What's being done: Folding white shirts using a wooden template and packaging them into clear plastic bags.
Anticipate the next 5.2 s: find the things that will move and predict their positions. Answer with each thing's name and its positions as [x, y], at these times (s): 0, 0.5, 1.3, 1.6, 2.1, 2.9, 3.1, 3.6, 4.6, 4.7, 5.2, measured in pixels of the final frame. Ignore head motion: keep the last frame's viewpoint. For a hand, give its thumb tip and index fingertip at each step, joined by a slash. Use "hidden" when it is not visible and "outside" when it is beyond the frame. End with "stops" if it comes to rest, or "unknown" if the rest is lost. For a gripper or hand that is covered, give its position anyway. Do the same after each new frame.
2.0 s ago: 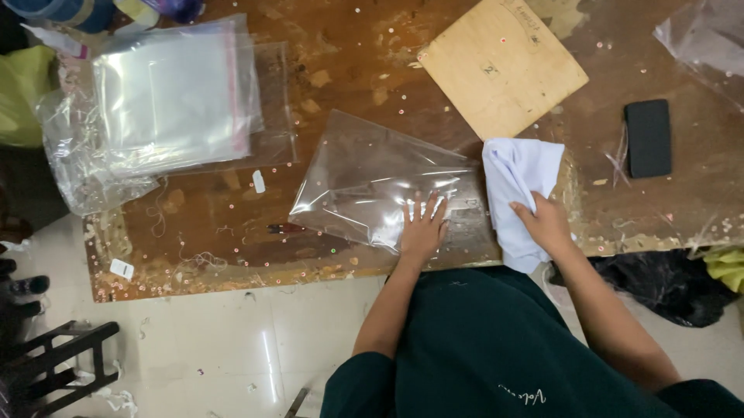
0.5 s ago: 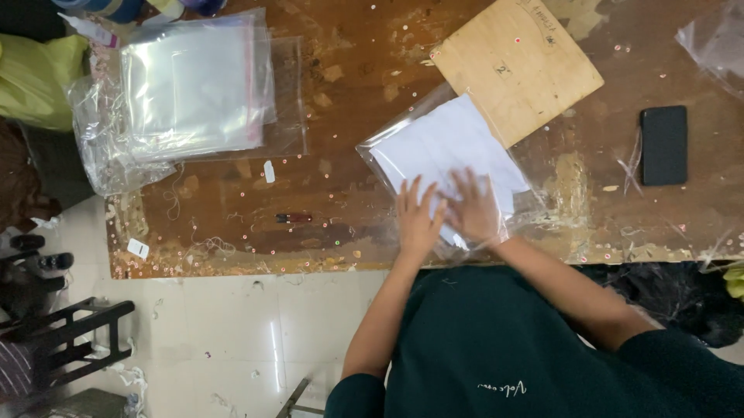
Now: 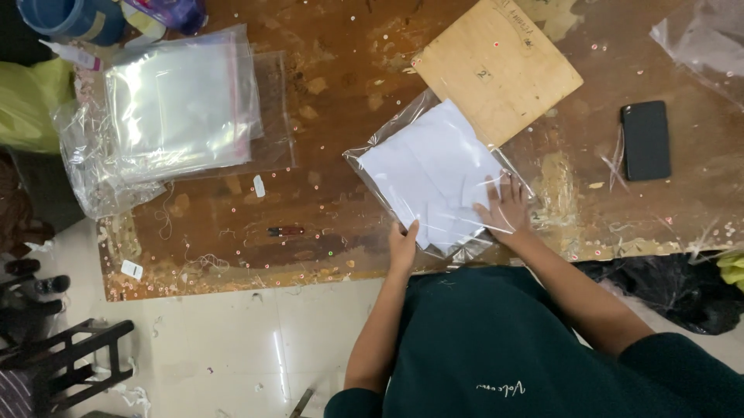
folded white shirt: [432, 174] [429, 131] [411, 133] [415, 138] [414, 140] [411, 143] [412, 142] [408, 143] [407, 147] [407, 148] [407, 154]
clear plastic bag: [436, 176] [434, 135] [415, 140] [419, 144] [419, 146] [416, 149] [417, 149] [412, 151] [410, 157] stops
left hand: [420, 218]/[400, 213] [464, 180]/[456, 158] [400, 233]/[387, 221] [403, 240]/[403, 232] [402, 228]/[410, 226] [397, 230]/[403, 228] [395, 231]/[402, 230] [385, 228]/[394, 228] [379, 247]/[380, 244] [378, 243]/[378, 240] [372, 220]/[370, 221]
right hand: [476, 204]/[487, 177] [454, 192]/[432, 196] [465, 207]/[474, 186] [427, 240]/[424, 236] [414, 245]/[416, 244] [423, 242]/[416, 237] [408, 248]/[402, 243] [430, 234]/[428, 232] [496, 214]/[487, 210] [494, 212]/[488, 209] [485, 183]/[489, 186]

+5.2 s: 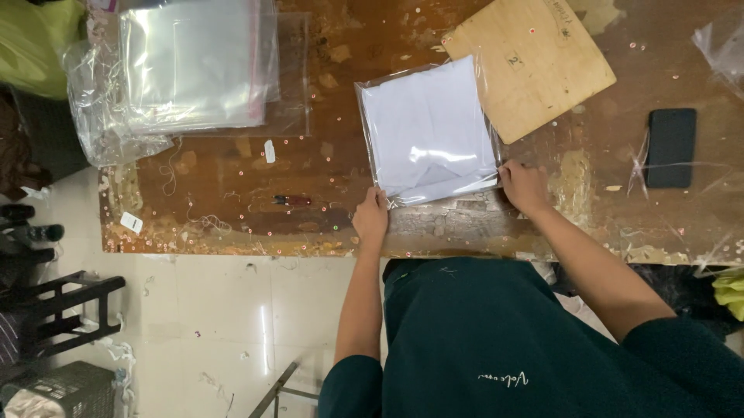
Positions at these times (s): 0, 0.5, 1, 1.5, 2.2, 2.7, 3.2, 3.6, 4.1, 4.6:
folded white shirt: [427, 130] [431, 127] [429, 129] [418, 151] hidden hidden hidden hidden hidden hidden
clear plastic bag: [428, 132] [431, 129] [429, 130] [421, 151] hidden hidden hidden hidden hidden hidden
left hand: [382, 193]/[380, 195] [441, 216]/[435, 182] [417, 214]/[403, 189] [378, 208]/[376, 198] [367, 182]/[359, 165] [442, 224]/[440, 200] [481, 287]/[501, 276] [485, 406]/[497, 406] outside outside
right hand: [502, 169]/[506, 173] [441, 217]/[437, 189] [483, 192]/[493, 165] [435, 130]/[449, 122] [479, 113]/[481, 113] [483, 210]/[481, 194] [503, 316]/[515, 306] outside outside outside

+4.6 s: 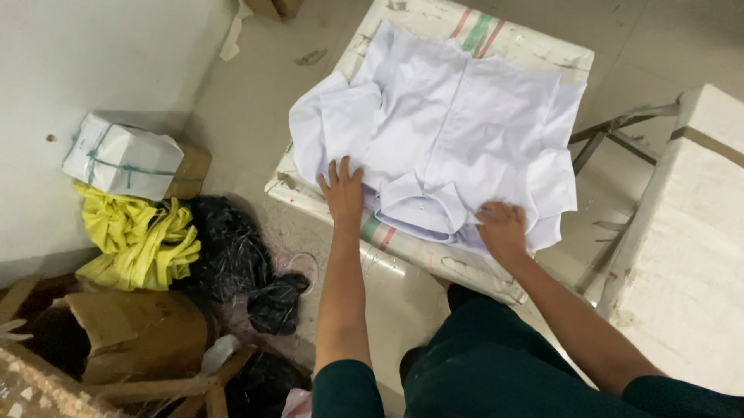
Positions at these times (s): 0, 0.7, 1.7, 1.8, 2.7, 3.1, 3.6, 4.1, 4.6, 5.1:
white collared shirt: [442, 139] [312, 316] outside outside outside outside outside stops
left hand: [358, 181]/[361, 174] outside outside outside outside outside outside outside outside outside
right hand: [481, 227]/[481, 219] [383, 345]/[378, 346] outside outside outside outside outside outside outside outside

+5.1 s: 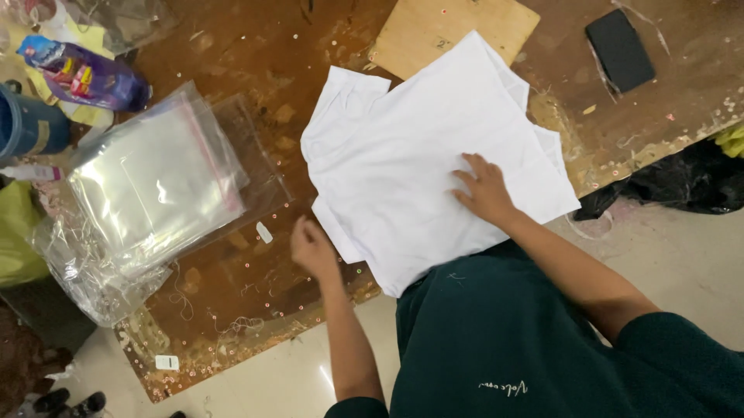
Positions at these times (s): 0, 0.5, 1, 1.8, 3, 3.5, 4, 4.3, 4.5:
white collared shirt: [428, 165] [428, 165] [427, 162] [427, 155] [434, 147] [435, 160] stops
wooden folding board: [453, 26] [453, 26] [453, 26] [453, 26] [453, 26] [453, 26] [446, 24] [441, 22] outside
red thread snips: [307, 232] [507, 163] [562, 113] [541, 91] [543, 84] [566, 94] [571, 91] [574, 90] [577, 88]
left hand: [311, 226]/[304, 218] [512, 143]/[504, 124] [536, 91]/[537, 77] [538, 60]/[531, 68] [539, 56]/[531, 64] [285, 230]/[287, 225] [409, 209]/[402, 193] [433, 196]/[420, 177] [435, 195]/[421, 177]
right hand: [455, 192]/[455, 173] [511, 173]/[502, 161] [568, 108]/[567, 113] [543, 86]/[555, 82] [551, 78]/[563, 75] [572, 89]/[585, 81] [517, 42]/[523, 27] [503, 31]/[531, 1] [518, 2]/outside

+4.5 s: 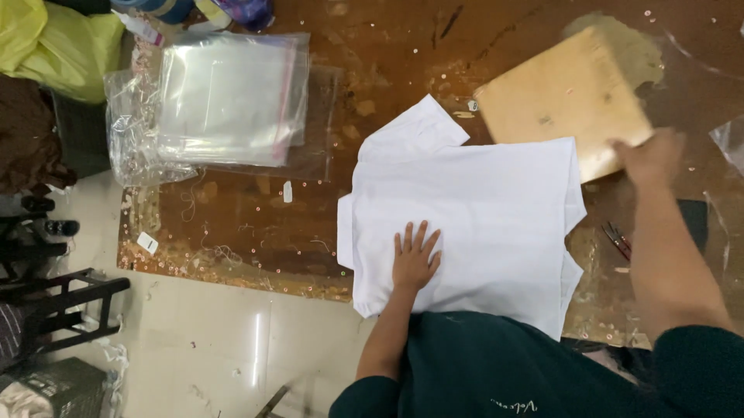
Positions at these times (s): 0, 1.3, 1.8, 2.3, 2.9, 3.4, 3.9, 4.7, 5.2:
white collared shirt: [463, 226] [463, 226] [463, 226] [468, 221] [471, 229] [475, 218] [471, 213] [469, 207] [464, 209]
wooden folding board: [564, 104] [389, 231] [391, 226] [339, 209] stops
left hand: [441, 255]/[439, 233] [337, 273]/[330, 275] [333, 275]/[325, 274] [376, 320]/[368, 299] [371, 292]/[375, 294] [391, 285]/[396, 279] [397, 290]/[393, 270] [375, 239]/[374, 232] [401, 128]/[390, 109]
right hand: [614, 143]/[650, 142] [413, 212]/[410, 192] [469, 310]/[473, 291] [542, 325]/[537, 332] [542, 313]/[531, 314] [476, 306]/[481, 297] [551, 293]/[572, 278] [533, 261]/[543, 246] [532, 154]/[540, 133]

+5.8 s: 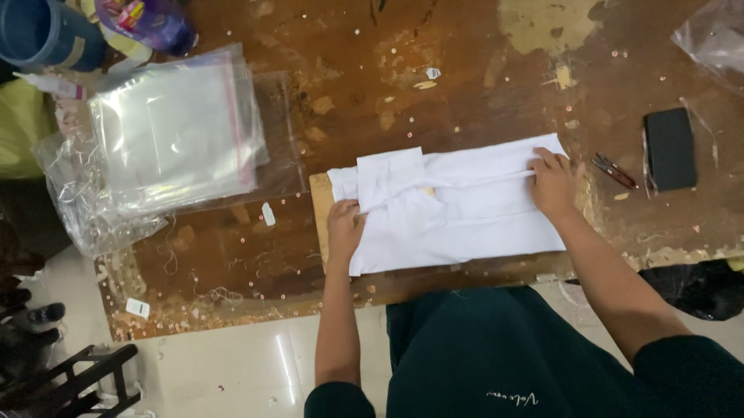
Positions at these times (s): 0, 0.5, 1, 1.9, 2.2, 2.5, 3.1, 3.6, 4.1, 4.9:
white collared shirt: [448, 206] [445, 205] [442, 210] [440, 207] [439, 208] [439, 201] [386, 223] [387, 220] [395, 177] [417, 190]
wooden folding board: [322, 215] [322, 215] [322, 215] [322, 215] [322, 215] [322, 215] [322, 215] [332, 218] [445, 218] [464, 245]
left hand: [366, 212]/[363, 209] [365, 199]/[359, 192] [365, 244]/[363, 242] [506, 239]/[495, 219] [565, 251]/[558, 240] [552, 251]/[544, 247] [337, 282]/[345, 281] [347, 279]/[347, 280] [365, 270]/[365, 267] [406, 248]/[401, 242]
right hand: [536, 175]/[532, 169] [423, 175]/[432, 160] [444, 220]/[432, 214] [544, 155]/[560, 137] [542, 147]/[547, 129] [525, 145]/[526, 137] [340, 188]/[342, 187] [362, 187]/[363, 169] [445, 157]/[442, 147] [482, 185]/[488, 172]

